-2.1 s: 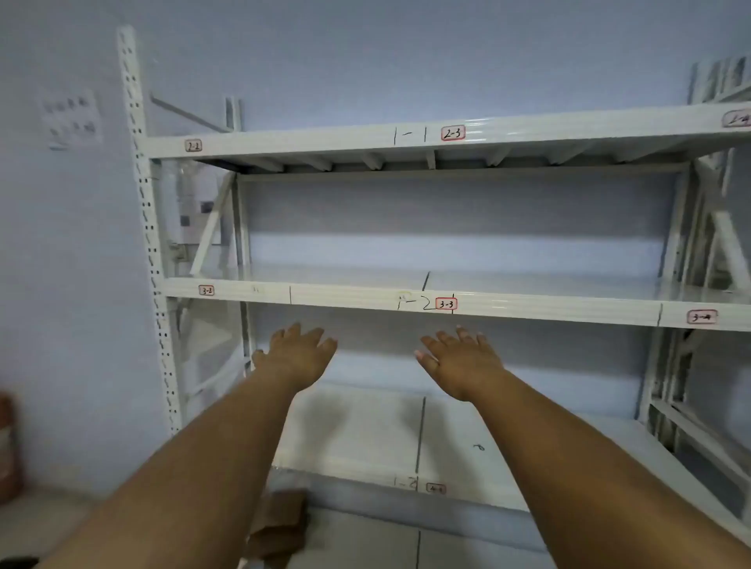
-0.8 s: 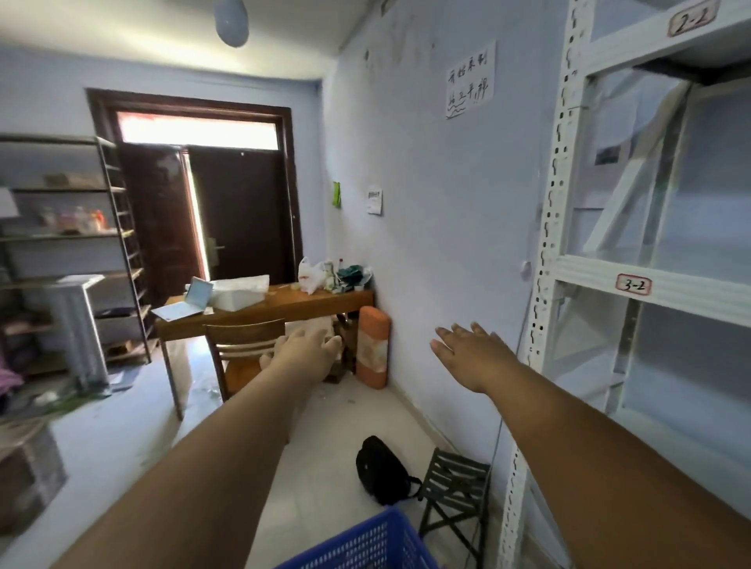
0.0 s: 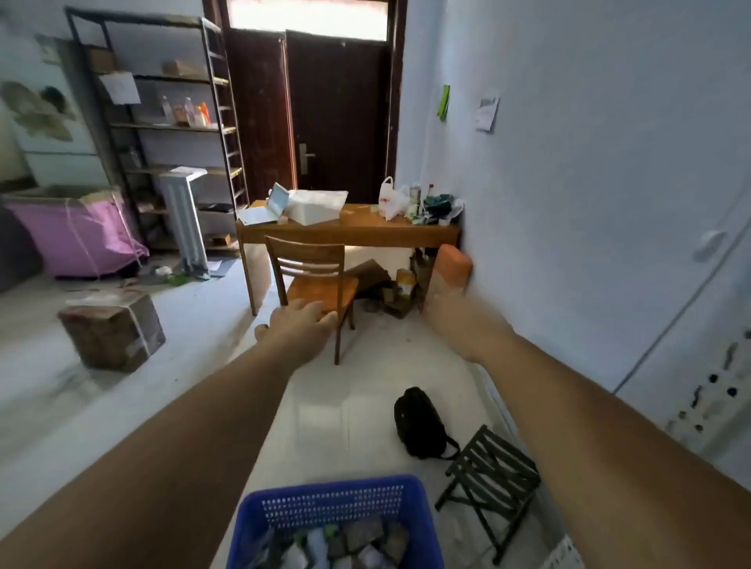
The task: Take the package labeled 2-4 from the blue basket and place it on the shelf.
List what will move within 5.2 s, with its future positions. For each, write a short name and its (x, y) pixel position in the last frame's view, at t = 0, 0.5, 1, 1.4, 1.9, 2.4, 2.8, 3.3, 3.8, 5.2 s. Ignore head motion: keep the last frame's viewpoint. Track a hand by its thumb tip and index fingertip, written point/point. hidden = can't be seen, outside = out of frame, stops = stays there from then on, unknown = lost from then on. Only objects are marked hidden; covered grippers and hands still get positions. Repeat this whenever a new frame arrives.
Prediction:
cardboard package labeled 2-4: (375, 560) (375, 560) (375, 560) outside (376, 524) (379, 335) (346, 189) (349, 195) (548, 198) hidden
left hand: (334, 309)/(328, 311) (291, 410)/(282, 409) (341, 562)/(330, 558) (363, 558)/(360, 563) (358, 514)/(353, 527) (357, 351)/(359, 341) (335, 232)/(336, 203) (330, 233)/(332, 199) (515, 243)/(512, 191) unknown
right hand: (432, 309)/(436, 293) (380, 408)/(385, 403) (393, 542)/(401, 544) outside (392, 527)/(399, 525) (396, 324)/(406, 315) (361, 205)/(379, 174) (366, 213)/(381, 179) (565, 224)/(593, 175) unknown

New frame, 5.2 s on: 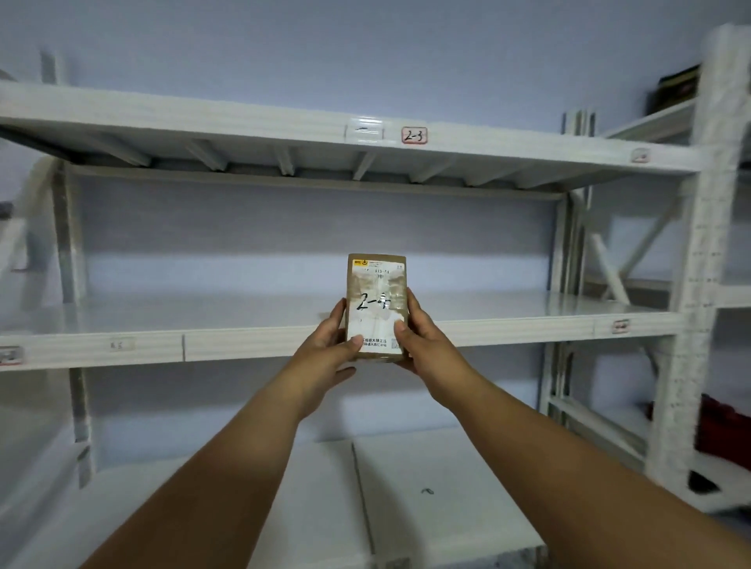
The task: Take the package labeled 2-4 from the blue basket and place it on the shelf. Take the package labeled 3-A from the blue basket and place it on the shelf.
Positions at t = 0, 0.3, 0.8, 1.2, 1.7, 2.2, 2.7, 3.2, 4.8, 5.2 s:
cardboard package labeled 2-4: (377, 306) (536, 280) (654, 200) (704, 116) (675, 99) (649, 115) (669, 117) hidden hidden hidden
left hand: (363, 339)/(352, 297) (528, 310)/(507, 267) (638, 211)/(629, 184) (683, 134)/(691, 106) (661, 118)/(657, 93) (634, 137)/(610, 136) (609, 136)/(588, 122) (471, 246)/(423, 218) unknown
right hand: (394, 322)/(396, 288) (549, 294)/(546, 264) (669, 211)/(669, 185) (711, 132)/(722, 101) (676, 110)/(689, 78) (635, 138)/(632, 133) (632, 149)/(630, 128) (481, 264)/(439, 243) outside outside

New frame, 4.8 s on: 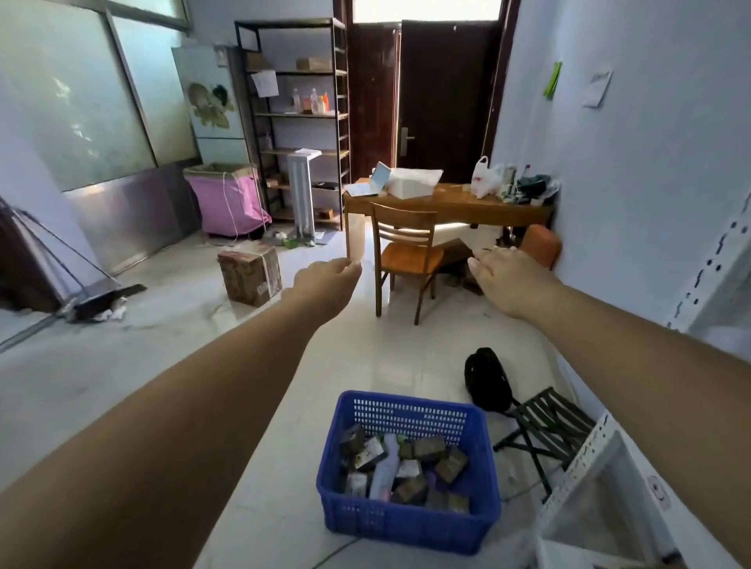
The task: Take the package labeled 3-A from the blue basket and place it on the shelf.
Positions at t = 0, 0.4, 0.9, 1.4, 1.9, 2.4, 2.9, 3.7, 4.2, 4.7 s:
cardboard package labeled 3-A: (410, 489) (410, 489) (410, 489) (411, 487) (408, 468) (417, 339) (412, 198) (423, 148) (442, 153) (490, 166)
left hand: (359, 261)/(356, 265) (369, 296)/(366, 304) (380, 426)/(380, 432) (394, 493)/(394, 503) (394, 464)/(396, 478) (401, 330)/(407, 340) (395, 192)/(394, 182) (414, 168)/(409, 143) (429, 178)/(427, 146) (469, 191)/(473, 157)
right hand: (471, 260)/(477, 259) (441, 298)/(444, 293) (424, 425)/(427, 429) (399, 483)/(421, 491) (407, 486)/(415, 476) (433, 353)/(426, 330) (431, 188)/(452, 162) (429, 171)/(439, 157) (453, 176)/(464, 156) (497, 196)/(514, 162)

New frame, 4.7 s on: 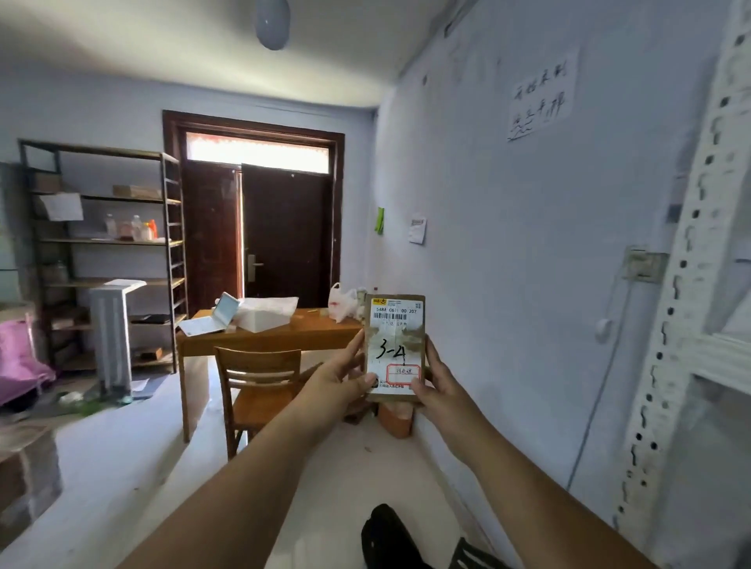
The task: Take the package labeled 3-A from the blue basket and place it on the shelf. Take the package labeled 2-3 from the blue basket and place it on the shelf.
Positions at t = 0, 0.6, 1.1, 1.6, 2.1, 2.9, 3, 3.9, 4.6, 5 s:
cardboard package labeled 3-A: (395, 346) outside hidden hidden hidden hidden hidden hidden hidden hidden
left hand: (373, 380)/(367, 331) outside unknown
right hand: (408, 379)/(417, 335) outside unknown

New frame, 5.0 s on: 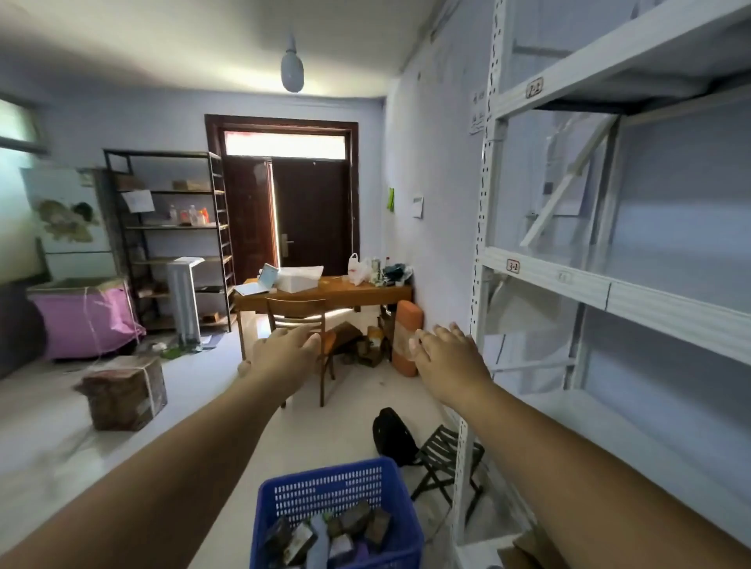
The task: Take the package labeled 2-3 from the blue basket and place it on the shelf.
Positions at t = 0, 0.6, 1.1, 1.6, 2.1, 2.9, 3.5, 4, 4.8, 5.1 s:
cardboard package labeled 2-3: (298, 544) (298, 544) (298, 544) (298, 544) (297, 541) (290, 343) (290, 250) (342, 242) (474, 225) (513, 220)
left hand: (315, 333)/(314, 329) (307, 327)/(297, 327) (290, 360)/(286, 363) (279, 496)/(284, 497) (285, 559)/(285, 560) (280, 349)/(280, 345) (279, 263)/(282, 254) (332, 256)/(334, 250) (466, 252)/(477, 240) (506, 253)/(524, 239)
right hand: (414, 339)/(417, 329) (379, 315)/(377, 318) (342, 355)/(345, 362) (317, 478)/(320, 477) (307, 533)/(309, 529) (297, 330)/(301, 322) (295, 260)/(301, 246) (349, 255)/(355, 237) (491, 251)/(509, 221) (536, 250)/(565, 212)

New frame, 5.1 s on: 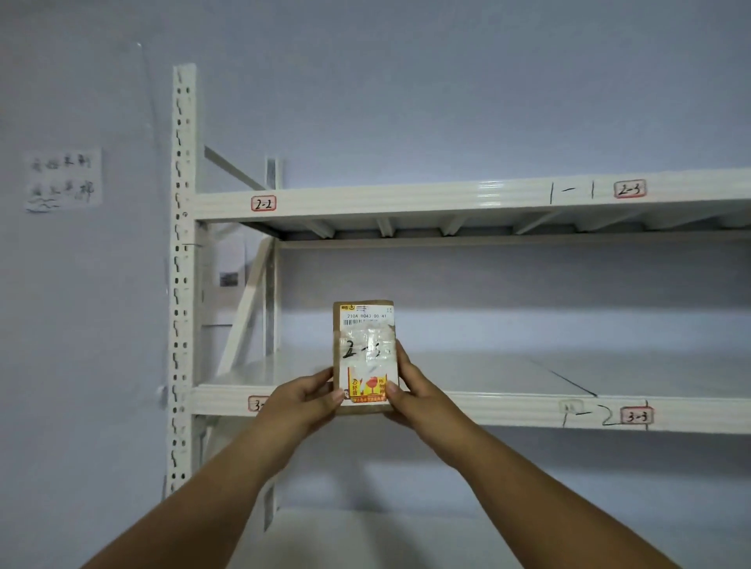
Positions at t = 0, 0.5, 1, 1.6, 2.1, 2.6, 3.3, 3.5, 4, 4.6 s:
cardboard package labeled 2-3: (365, 355) (668, 350) (717, 247) (658, 127) (662, 136) (685, 135) hidden hidden hidden hidden
left hand: (342, 396)/(344, 372) (627, 393)/(610, 365) (663, 284)/(655, 271) (632, 151)/(610, 158) (626, 154)/(586, 167) (483, 250)/(457, 242) outside outside outside outside
right hand: (384, 383)/(390, 339) (674, 377)/(673, 328) (709, 279)/(699, 247) (657, 141)/(647, 133) (654, 155)/(658, 168) (538, 254)/(512, 240) (120, 500)/(96, 476) outside outside outside

